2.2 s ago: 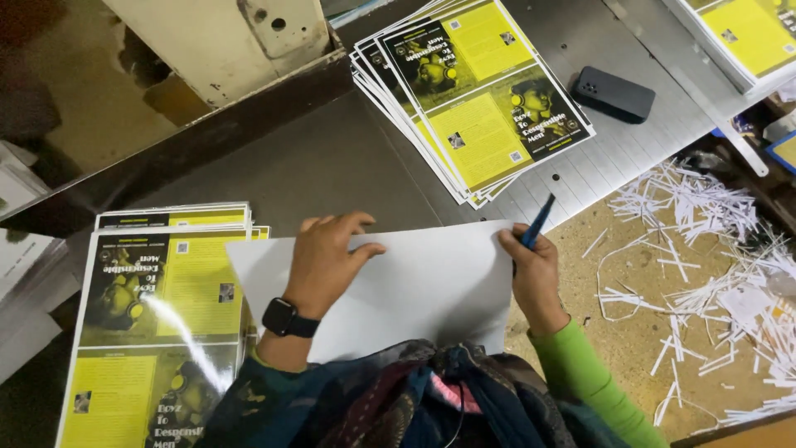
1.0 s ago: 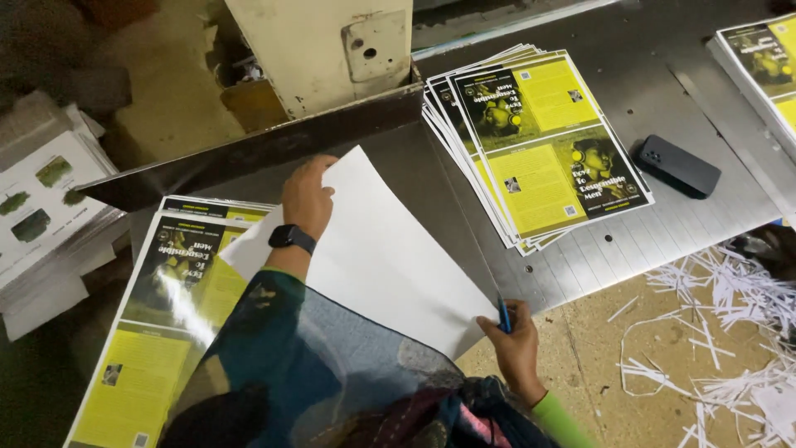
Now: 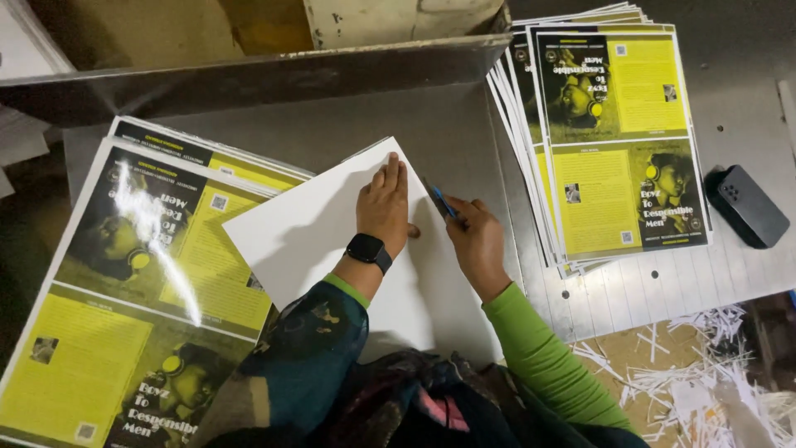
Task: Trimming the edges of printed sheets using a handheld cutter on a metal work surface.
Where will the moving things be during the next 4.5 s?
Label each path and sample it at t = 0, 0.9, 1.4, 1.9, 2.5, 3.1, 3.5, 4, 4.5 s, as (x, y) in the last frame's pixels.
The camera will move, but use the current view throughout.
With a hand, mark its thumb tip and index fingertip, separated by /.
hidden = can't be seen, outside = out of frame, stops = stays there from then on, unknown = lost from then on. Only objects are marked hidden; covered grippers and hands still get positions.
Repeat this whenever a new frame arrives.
blue handheld cutter: (445, 205) (456, 238) (470, 260) (491, 293) (517, 329) (493, 287) (501, 204) (477, 177) (496, 263)
left hand: (416, 235)/(401, 166) (431, 228)/(402, 170) (432, 229)/(403, 170) (432, 228)/(402, 170) (429, 226)/(398, 162) (428, 224)/(399, 164) (380, 203)/(397, 171) (354, 194)/(347, 165) (338, 179)/(330, 171)
right hand: (448, 223)/(444, 201) (466, 255)/(456, 239) (481, 276)/(470, 262) (502, 312)/(492, 296) (530, 351)/(522, 328) (495, 307)/(496, 293) (493, 209)/(500, 208) (470, 196)/(472, 184) (471, 279)/(478, 273)

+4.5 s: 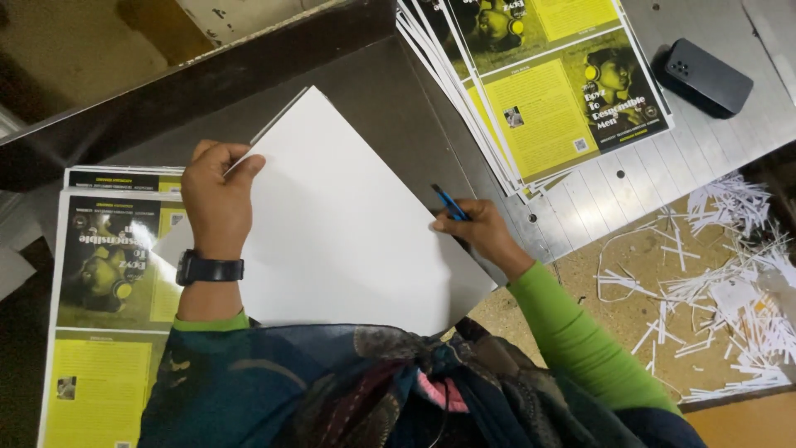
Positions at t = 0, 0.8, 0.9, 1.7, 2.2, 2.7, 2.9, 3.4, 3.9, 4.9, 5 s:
blue handheld cutter: (450, 205) (556, 294) (587, 297) (475, 247) (468, 244) (471, 247) (474, 251) (493, 268) (468, 242) (541, 272) (540, 277)
yellow and black printed sheet with white back: (323, 243) (342, 247) (345, 251) (341, 253) (338, 253) (338, 251) (338, 251) (339, 252) (339, 252) (344, 255) (348, 257)
left hand: (264, 165)/(253, 158) (271, 166)/(261, 160) (276, 165)/(268, 159) (451, 290)/(458, 249) (453, 289)/(459, 250) (450, 291)/(457, 250) (451, 292)/(457, 250) (451, 291)/(457, 250) (450, 294)/(456, 252) (467, 338)/(468, 276) (458, 355)/(474, 282)
right hand: (430, 227)/(436, 219) (544, 311)/(541, 305) (588, 318)/(589, 283) (487, 268)/(478, 250) (485, 265)/(472, 249) (492, 269)/(478, 255) (496, 274)/(484, 261) (513, 288)/(501, 276) (486, 265)/(475, 250) (542, 290)/(543, 275) (538, 294)/(537, 287)

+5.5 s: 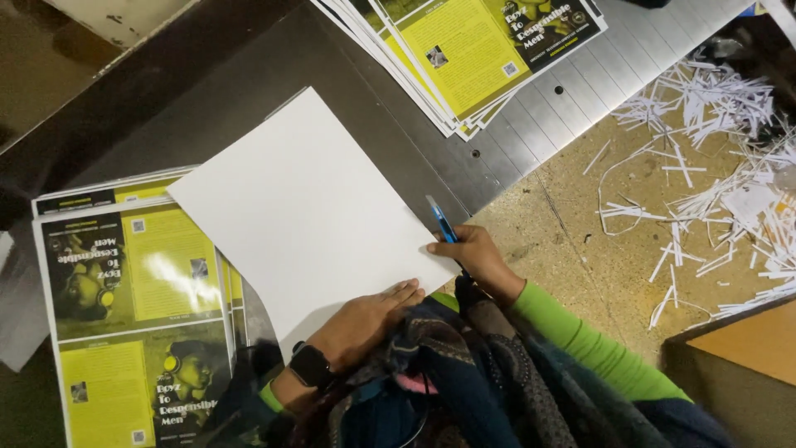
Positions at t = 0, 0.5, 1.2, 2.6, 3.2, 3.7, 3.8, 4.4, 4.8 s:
blue handheld cutter: (443, 224) (437, 194) (395, 218) (383, 189) (386, 191) (401, 207) (403, 211) (413, 228) (429, 207)
yellow and black printed sheet with white back: (317, 230) (318, 260) (238, 260) (242, 233) (241, 233) (240, 231) (238, 230) (236, 229) (252, 229)
left hand: (405, 320)/(426, 291) (346, 355)/(393, 329) (123, 416)/(176, 369) (367, 226)/(365, 183) (364, 226)/(365, 184) (373, 224)/(363, 183) (376, 224)/(362, 182) (377, 225)/(359, 182) (271, 148)/(232, 113)
right hand: (430, 247)/(436, 243) (425, 207)/(425, 214) (367, 247)/(388, 227) (389, 202)/(378, 183) (398, 206)/(388, 194) (412, 224)/(401, 210) (417, 228)/(405, 215) (430, 250)/(419, 238) (428, 221)/(431, 214)

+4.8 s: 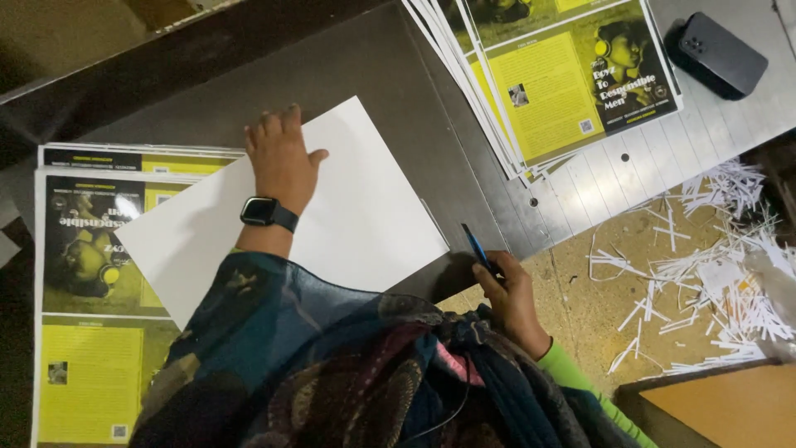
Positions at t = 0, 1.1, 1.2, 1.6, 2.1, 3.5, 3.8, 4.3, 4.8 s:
blue handheld cutter: (479, 251) (483, 264) (496, 279) (623, 308) (638, 320) (713, 322) (750, 338) (757, 346) (634, 310)
yellow and black printed sheet with white back: (289, 236) (317, 241) (317, 242) (350, 262) (435, 295) (635, 277) (739, 240) outside (610, 259)
left hand: (325, 155)/(294, 110) (308, 147)/(300, 147) (306, 146)/(300, 147) (362, 164)/(360, 168) (472, 207)/(469, 212) (469, 236)/(472, 220) (554, 261)/(555, 234) (618, 368)/(655, 355) (483, 301)/(512, 292)
right hand: (477, 266)/(479, 258) (460, 283)/(463, 274) (479, 298)/(481, 291) (615, 320)/(630, 305) (603, 311)/(607, 292) (663, 308)/(672, 320) (710, 316)/(703, 307) outside/(721, 296) (606, 307)/(606, 299)

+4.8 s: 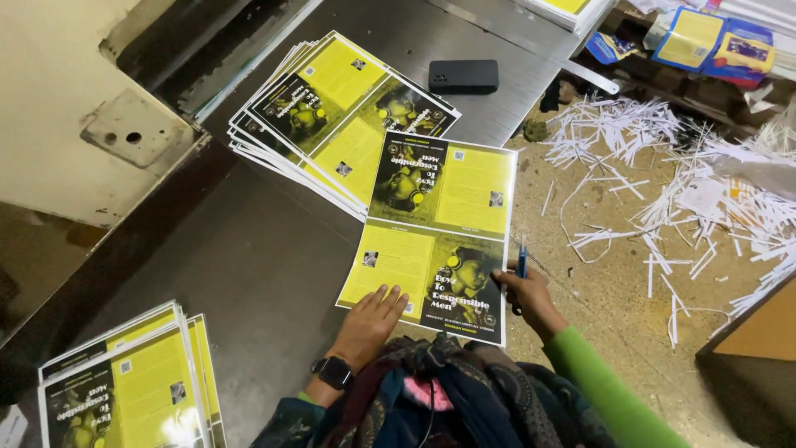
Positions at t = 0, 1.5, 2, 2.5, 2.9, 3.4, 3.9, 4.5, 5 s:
blue handheld cutter: (521, 264) (565, 266) (533, 226) (431, 157) (431, 160) (444, 213) (358, 276) (378, 260) (338, 267)
yellow and black printed sheet with white back: (435, 234) (460, 157) (471, 123) (367, 106) (360, 113) (361, 106) stops
yellow and black printed sheet with white back: (131, 427) (131, 427) (131, 427) (131, 427) (131, 427) outside (240, 398) (243, 371) (152, 379)
right hand: (496, 273)/(501, 268) (532, 271)/(538, 261) (502, 222)/(516, 216) (406, 170)/(420, 162) (413, 177)/(421, 172) (420, 235)/(425, 225) (347, 297)/(352, 295) (364, 284)/(356, 275) (321, 295)/(333, 288)

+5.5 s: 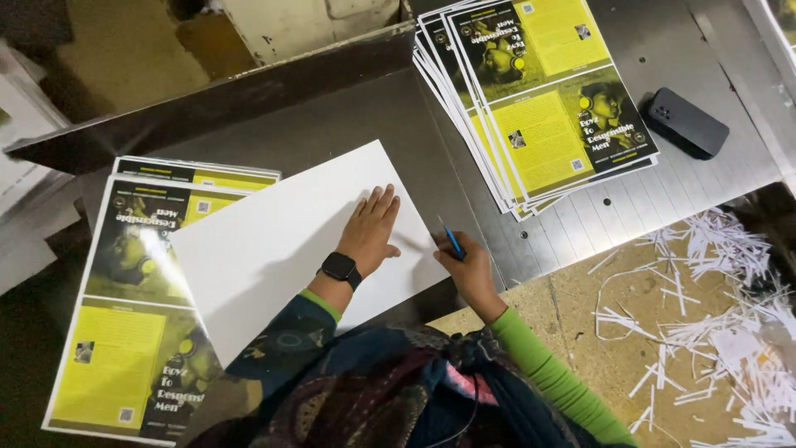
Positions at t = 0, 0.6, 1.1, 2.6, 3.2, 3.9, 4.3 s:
blue handheld cutter: (453, 243) (411, 180) (397, 161) (405, 183) (423, 219) (454, 273) (457, 286)
yellow and black printed sheet with white back: (311, 259) (264, 194) (242, 173) (244, 193) (255, 207) (280, 216) (290, 221)
left hand: (396, 253)/(398, 199) (381, 221)/(381, 171) (374, 217)/(378, 167) (374, 215)/(381, 162) (389, 226)/(383, 164) (407, 233)/(383, 163) (405, 233)/(382, 164)
right hand: (434, 255)/(444, 237) (411, 194)/(410, 175) (396, 172)/(390, 153) (410, 198)/(403, 184) (427, 228)/(419, 215) (457, 284)/(452, 269) (467, 306)/(459, 291)

